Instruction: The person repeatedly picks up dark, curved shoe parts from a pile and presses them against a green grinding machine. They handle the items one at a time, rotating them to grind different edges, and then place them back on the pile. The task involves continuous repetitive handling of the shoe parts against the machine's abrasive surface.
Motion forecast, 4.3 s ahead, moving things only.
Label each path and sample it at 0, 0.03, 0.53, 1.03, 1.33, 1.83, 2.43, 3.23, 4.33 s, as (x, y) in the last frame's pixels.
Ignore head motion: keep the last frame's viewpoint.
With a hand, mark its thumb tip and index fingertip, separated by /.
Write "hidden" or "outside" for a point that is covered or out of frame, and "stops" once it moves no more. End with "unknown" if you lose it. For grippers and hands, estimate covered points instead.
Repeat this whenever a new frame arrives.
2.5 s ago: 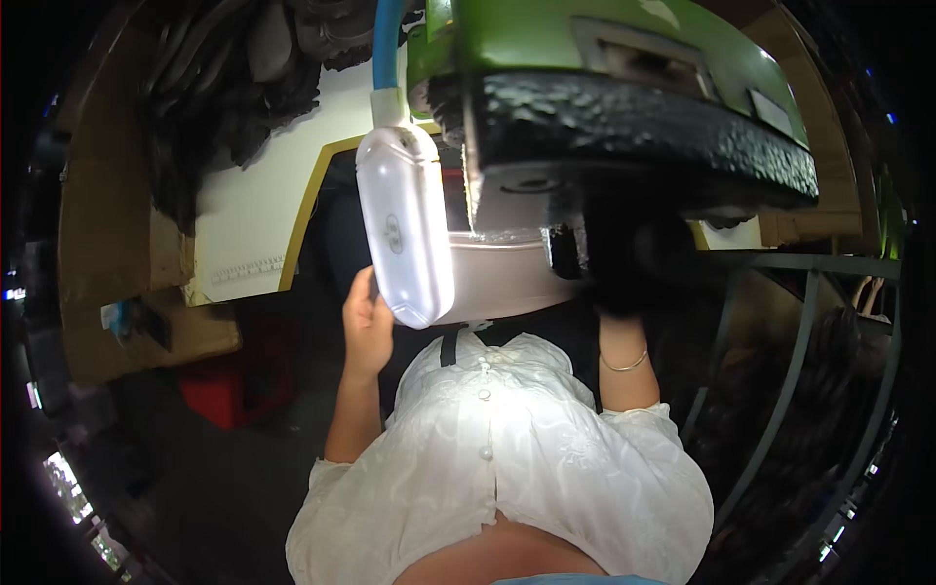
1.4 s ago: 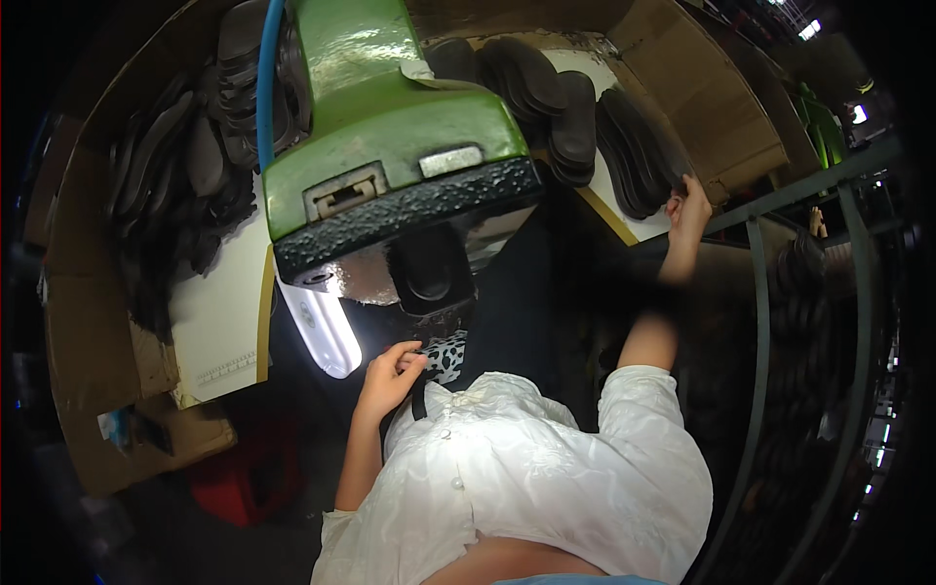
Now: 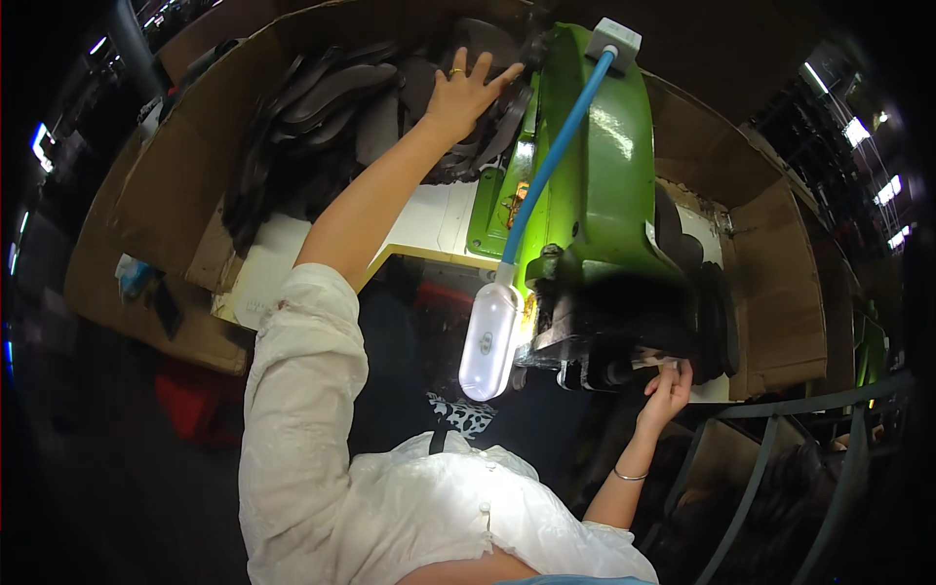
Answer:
stack of dark shoe soles: (465, 110) (467, 111) (334, 118) (296, 259) (294, 268) stops
dark brown shoe sole: hidden hidden hidden (482, 214) (475, 220) (447, 377) (519, 414) (489, 396) (548, 399)
left hand: (473, 98)/(519, 66) (473, 97)/(519, 64) (322, 187)/(294, 148) (308, 326)/(277, 294) (311, 315)/(291, 303) (421, 383)/(403, 354) (533, 393)/(536, 372) (412, 383)/(418, 366) (505, 389)/(508, 384)
right hand: (671, 363)/(679, 350) (670, 364)/(677, 351) (651, 369)/(648, 360) (484, 248)/(473, 246) (481, 251)/(461, 250) (496, 397)/(507, 361) (482, 459)/(479, 440) (563, 406)/(578, 358) (653, 375)/(650, 359)

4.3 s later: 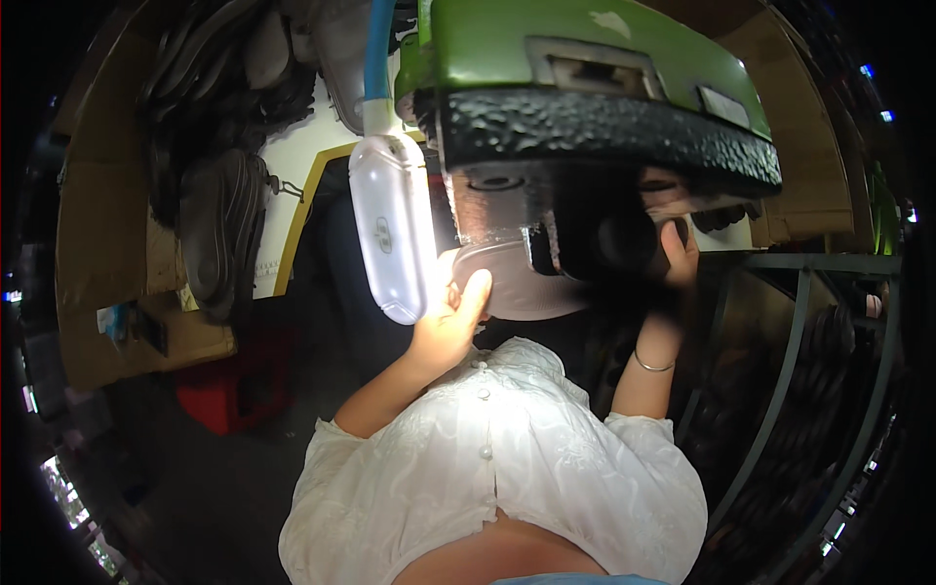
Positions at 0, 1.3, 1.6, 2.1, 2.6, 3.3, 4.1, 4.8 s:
dark brown shoe sole: (544, 275) (727, 157) (676, 103) hidden hidden hidden hidden hidden
dark brown shoe sole: (206, 230) (206, 230) (206, 230) (195, 236) (479, 313) (519, 302) (467, 280) (510, 299)
left hand: (486, 276)/(490, 268) (475, 298)/(463, 276) (360, 255)/(347, 237) (218, 266)/(192, 276) (447, 343)/(443, 290) (514, 277)/(522, 256) (370, 285)/(375, 258) (525, 255)/(521, 244)
right hand: (667, 225)/(659, 206) (763, 203)/(783, 184) (682, 137)/(695, 125) (643, 192)/(652, 173) (525, 320)/(517, 296) (544, 361)/(538, 335) (588, 261)/(571, 230) (526, 274)/(511, 228)

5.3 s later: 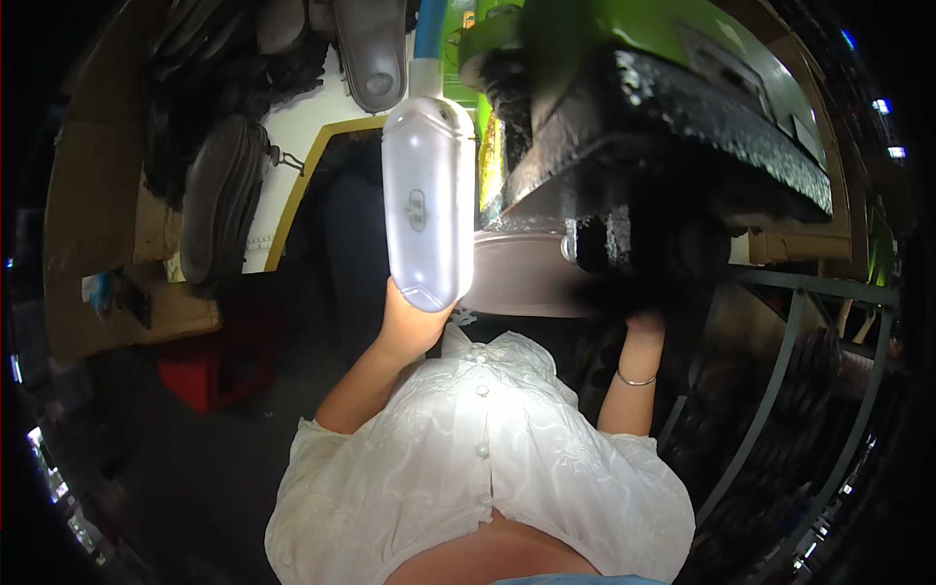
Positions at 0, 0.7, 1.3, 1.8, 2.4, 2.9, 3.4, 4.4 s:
dark brown shoe sole: (526, 273) (468, 281) (703, 60) hidden hidden hidden hidden hidden
dark brown shoe sole: (371, 50) (371, 50) (371, 50) (373, 5) (458, 306) (526, 291) (495, 270) (533, 299)
left hand: (457, 272)/(462, 254) (416, 319)/(424, 308) (465, 260)/(461, 247) (410, 81)/(383, 84) (429, 277)/(394, 245) (508, 261)/(510, 242) (390, 254)/(396, 232) (512, 255)/(518, 243)
right hand: (634, 277)/(632, 246) (487, 265)/(501, 213) (714, 110)/(721, 104) (619, 170)/(620, 148) (491, 315)/(490, 271) (545, 347)/(536, 321) (607, 296)/(600, 236) (564, 346)/(556, 331)

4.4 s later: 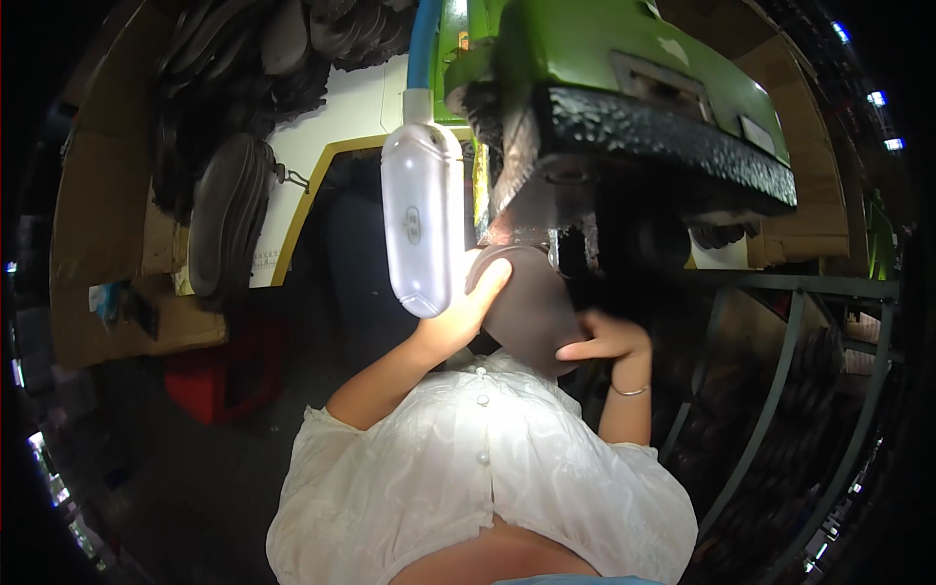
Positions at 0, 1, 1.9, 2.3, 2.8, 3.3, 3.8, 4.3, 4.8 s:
dark brown shoe sole: (526, 307) (477, 291) (699, 125) hidden hidden hidden hidden hidden hidden
dark brown shoe sole: (219, 211) (219, 211) (219, 211) (218, 214) (454, 312) (517, 303) (511, 283) (478, 299) (510, 307)
left hand: (508, 267)/(514, 255) (415, 311)/(425, 290) (385, 253)/(372, 234) (229, 260)/(187, 259) (421, 311)/(404, 278) (530, 273)/(531, 251) (446, 280)/(446, 251) (423, 332)/(432, 305) (502, 258)/(504, 244)
right hand: (563, 355)/(556, 340) (528, 266)/(514, 230) (699, 151)/(714, 143) (684, 184)/(703, 167) (499, 336)/(487, 292) (493, 357)/(495, 325) (637, 284)/(625, 245) (506, 268)/(510, 235) (516, 328)/(503, 297)

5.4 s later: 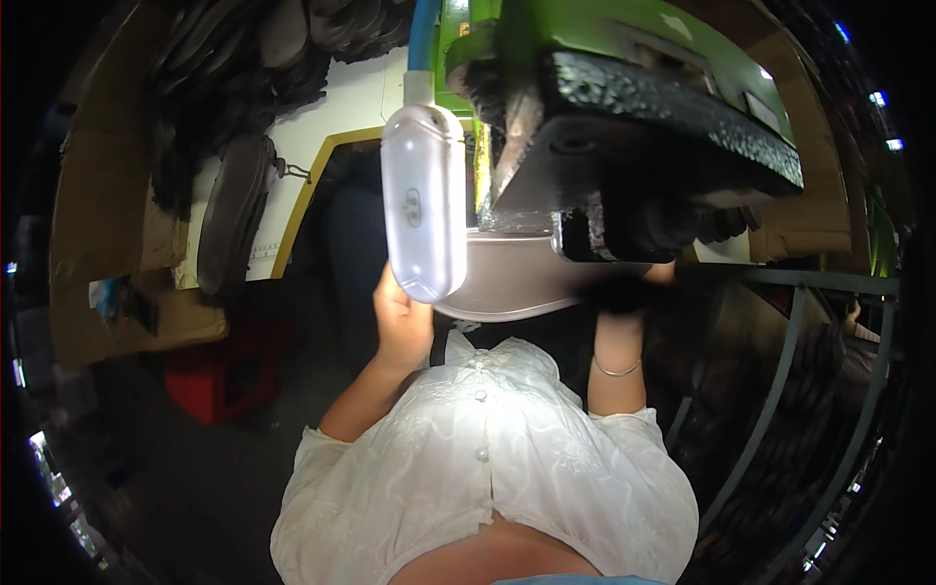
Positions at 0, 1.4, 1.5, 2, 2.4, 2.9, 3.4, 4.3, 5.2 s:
dark brown shoe sole: (519, 275) (552, 274) (514, 276) (635, 242) hidden hidden hidden hidden hidden
dark brown shoe sole: (230, 211) (230, 211) (230, 211) (230, 211) (230, 211) (225, 225) (532, 281) (470, 269) (534, 293)
left hand: (428, 272)/(429, 244) (493, 259)/(490, 246) (460, 265)/(459, 247) (427, 270)/(423, 263) (346, 234)/(333, 217) (242, 266)/(188, 260) (551, 262)/(546, 246) (375, 259)/(382, 242) (508, 261)/(509, 254)
right hand: (665, 228)/(633, 193) (679, 222)/(665, 209) (652, 230)/(636, 217) (677, 223)/(684, 187) (611, 89)/(608, 78) (565, 224)/(570, 216) (491, 324)/(489, 304) (624, 269)/(598, 228) (546, 353)/(537, 329)

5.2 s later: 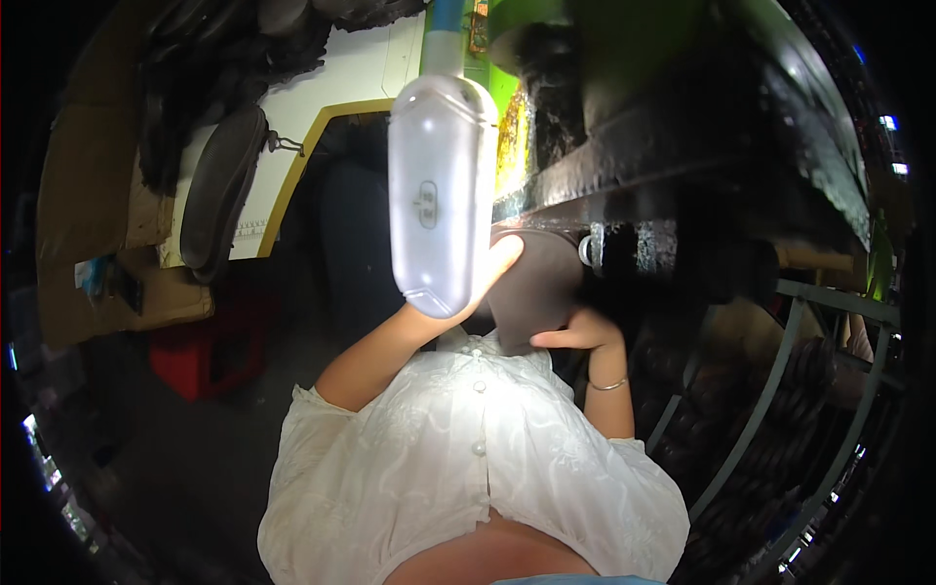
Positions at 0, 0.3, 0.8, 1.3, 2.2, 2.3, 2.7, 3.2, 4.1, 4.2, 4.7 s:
dark brown shoe sole: (534, 285) (541, 269) (467, 266) (538, 298) (750, 178) (748, 164) hidden hidden hidden hidden hidden
dark brown shoe sole: (219, 187) (219, 187) (219, 187) (219, 187) (219, 187) (219, 187) (219, 187) (218, 183) (517, 288) (516, 290) (509, 268)
stack of dark shoe soles: hidden hidden hidden hidden (731, 185) (727, 170) (720, 187) (709, 210) hidden hidden hidden
left hand: (509, 250)/(511, 243) (469, 265)/(464, 251) (358, 278)/(367, 257) (541, 368)/(550, 337) (437, 268)/(437, 252) (430, 264)/(430, 249) (349, 224)/(330, 199) (216, 236)/(195, 242) (531, 257)/(531, 234) (510, 257)/(517, 247) (409, 253)/(409, 220)
right hand: (541, 344)/(532, 319) (652, 270)/(648, 242) (520, 242)/(543, 196) (510, 260)/(519, 214) (777, 203)/(759, 186) (761, 184)/(743, 170) (764, 162)/(739, 143) (715, 228)/(702, 209) (474, 341)/(473, 306) (513, 350)/(509, 323) (618, 285)/(604, 244)

